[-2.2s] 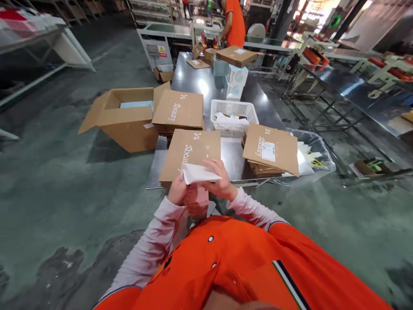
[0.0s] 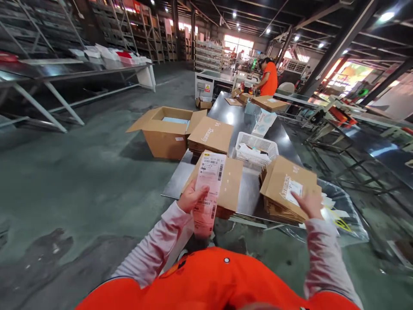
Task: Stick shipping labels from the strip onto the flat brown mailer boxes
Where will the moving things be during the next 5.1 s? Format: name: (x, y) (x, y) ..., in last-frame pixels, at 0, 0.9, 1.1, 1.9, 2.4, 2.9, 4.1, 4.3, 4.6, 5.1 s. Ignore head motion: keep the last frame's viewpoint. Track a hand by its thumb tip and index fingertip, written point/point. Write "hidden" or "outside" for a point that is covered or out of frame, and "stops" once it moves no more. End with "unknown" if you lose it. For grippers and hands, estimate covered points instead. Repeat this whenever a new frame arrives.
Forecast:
strip of shipping labels: (208, 191) (211, 209) (210, 203) (203, 197) (198, 193) (209, 191) (209, 189) (209, 190) (209, 190) (222, 196)
flat brown mailer box: (219, 181) (219, 181) (219, 181) (220, 178) (305, 187) (308, 200) stops
left hand: (211, 186)/(210, 179) (217, 203)/(212, 204) (213, 213)/(212, 209) unknown
right hand: (276, 190)/(282, 189) (215, 192)/(216, 193) (219, 172)/(222, 170) (233, 194)/(237, 188) (320, 198)/(332, 198) (252, 186)/(255, 176) (229, 211)/(227, 195) (229, 211)/(227, 195) (229, 211)/(227, 195) (224, 190)/(222, 182)

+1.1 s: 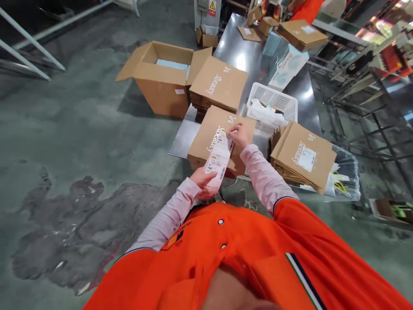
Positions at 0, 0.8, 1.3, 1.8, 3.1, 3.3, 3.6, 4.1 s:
strip of shipping labels: (216, 165) (210, 160) (205, 156) (215, 154) (216, 152) (216, 152) (216, 153) (231, 161)
flat brown mailer box: (221, 138) (230, 141) (322, 155) (321, 168) stops
right hand: (227, 134)/(230, 132) (242, 158)/(246, 152) (334, 167)/(347, 168) (263, 152)/(268, 140) (235, 174)/(234, 158) (235, 173)/(234, 158) (235, 173)/(234, 158) (234, 155)/(231, 145)

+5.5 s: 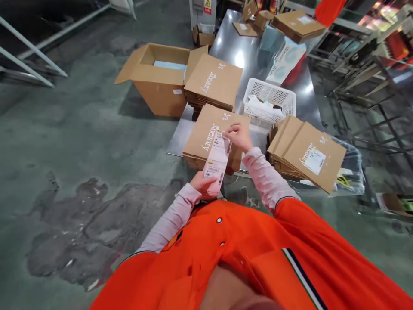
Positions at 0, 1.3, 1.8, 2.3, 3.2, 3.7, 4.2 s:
strip of shipping labels: (216, 167) hidden (223, 171) (215, 182) (197, 179) (199, 149) (213, 148)
flat brown mailer box: (216, 136) (295, 131) (312, 155) (312, 155) (312, 155) (312, 155) hidden
flat brown mailer box: hidden (257, 142) (257, 142) (257, 142) (257, 142) (231, 134) (335, 153)
right hand: (223, 134)/(226, 133) (317, 152)/(315, 147) (225, 165)/(220, 159) (218, 164)/(217, 163) (205, 148)/(206, 133) (229, 154)/(238, 150) (292, 153)/(303, 152)

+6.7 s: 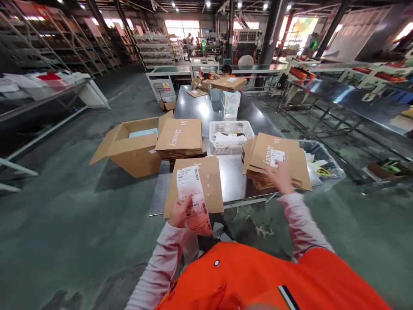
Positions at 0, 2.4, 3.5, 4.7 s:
strip of shipping labels: (194, 200) (194, 197) (199, 216) (195, 195)
flat brown mailer box: (197, 185) hidden (268, 160) hidden
flat brown mailer box: hidden (193, 182) (193, 182) (278, 158)
left hand: (194, 195)/(194, 194) (197, 202)/(194, 198) (202, 239)/(201, 232) (195, 197)/(188, 184)

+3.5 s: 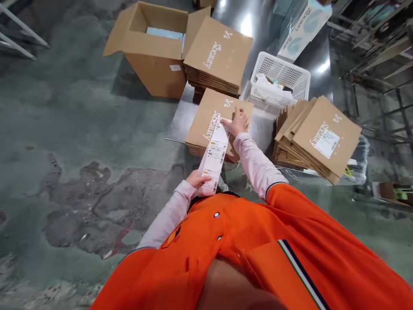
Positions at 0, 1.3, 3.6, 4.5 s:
strip of shipping labels: (214, 160) (226, 141) (208, 145) (216, 170)
flat brown mailer box: (218, 124) (348, 143) hidden hidden
flat brown mailer box: hidden (236, 124) (345, 141) (351, 149)
left hand: (213, 180)/(211, 174) (228, 143)/(221, 126) (211, 131)/(212, 134) (219, 160)/(215, 161)
right hand: (221, 118)/(230, 111) (296, 146)/(300, 141) (358, 145)/(367, 145) (220, 158)/(217, 155)

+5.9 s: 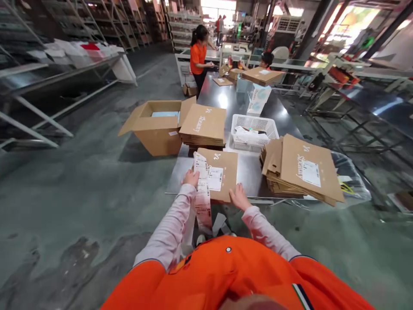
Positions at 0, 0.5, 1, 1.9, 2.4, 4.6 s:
strip of shipping labels: (202, 188) (201, 178) (197, 193) (210, 214) (213, 214) (217, 185)
flat brown mailer box: (216, 175) (270, 153) (310, 167) (314, 167) (314, 167) hidden
left hand: (198, 172)/(197, 173) (200, 170)/(200, 171) (196, 184)/(194, 182) (211, 197)/(209, 196) (211, 200)/(203, 211) (216, 196)/(213, 191)
right hand: (231, 190)/(237, 184) (311, 171)/(309, 167) (333, 170)/(341, 172) (212, 200)/(211, 200) (213, 199)/(211, 198) (253, 175)/(254, 172)

